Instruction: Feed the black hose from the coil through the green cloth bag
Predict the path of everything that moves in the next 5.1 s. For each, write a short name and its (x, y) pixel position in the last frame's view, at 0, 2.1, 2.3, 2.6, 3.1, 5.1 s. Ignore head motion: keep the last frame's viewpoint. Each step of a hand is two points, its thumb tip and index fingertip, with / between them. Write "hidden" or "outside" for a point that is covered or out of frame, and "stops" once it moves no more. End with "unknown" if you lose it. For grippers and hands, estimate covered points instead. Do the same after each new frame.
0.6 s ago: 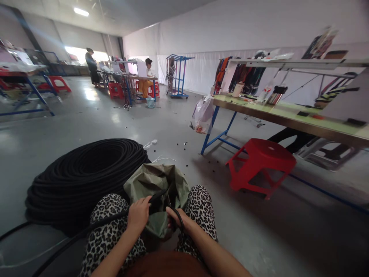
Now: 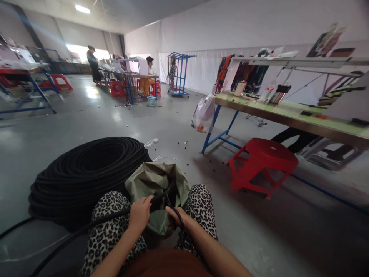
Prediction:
black hose: (115, 215) (110, 221) (110, 220) (110, 219) (110, 220) (112, 225)
black scissors: (174, 209) hidden (186, 194) (186, 192) (193, 192) (187, 213)
left hand: (149, 203)/(153, 197) (145, 212)/(150, 206) (144, 212)/(149, 206) (146, 210)/(150, 205) (145, 209)/(149, 204) (162, 210)/(163, 200)

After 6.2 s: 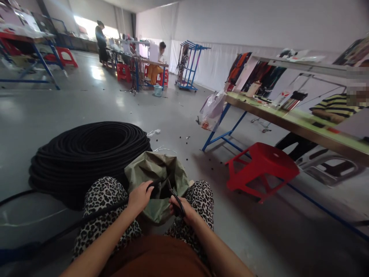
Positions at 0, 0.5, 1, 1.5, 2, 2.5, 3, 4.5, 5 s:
black scissors: (176, 199) (172, 205) stops
left hand: (151, 187)/(153, 182) (152, 190)/(154, 185) (152, 193)/(154, 188) (152, 196)/(156, 191) (151, 198)/(157, 191) (145, 198)/(151, 192) (147, 197)/(153, 192) stops
right hand: (172, 197)/(171, 204) (168, 204)/(167, 211) (167, 205)/(166, 211) (163, 204)/(165, 210) (161, 206)/(167, 210) (162, 203)/(167, 209) (163, 201)/(166, 208) (163, 200)/(168, 210) (164, 201)/(168, 212)

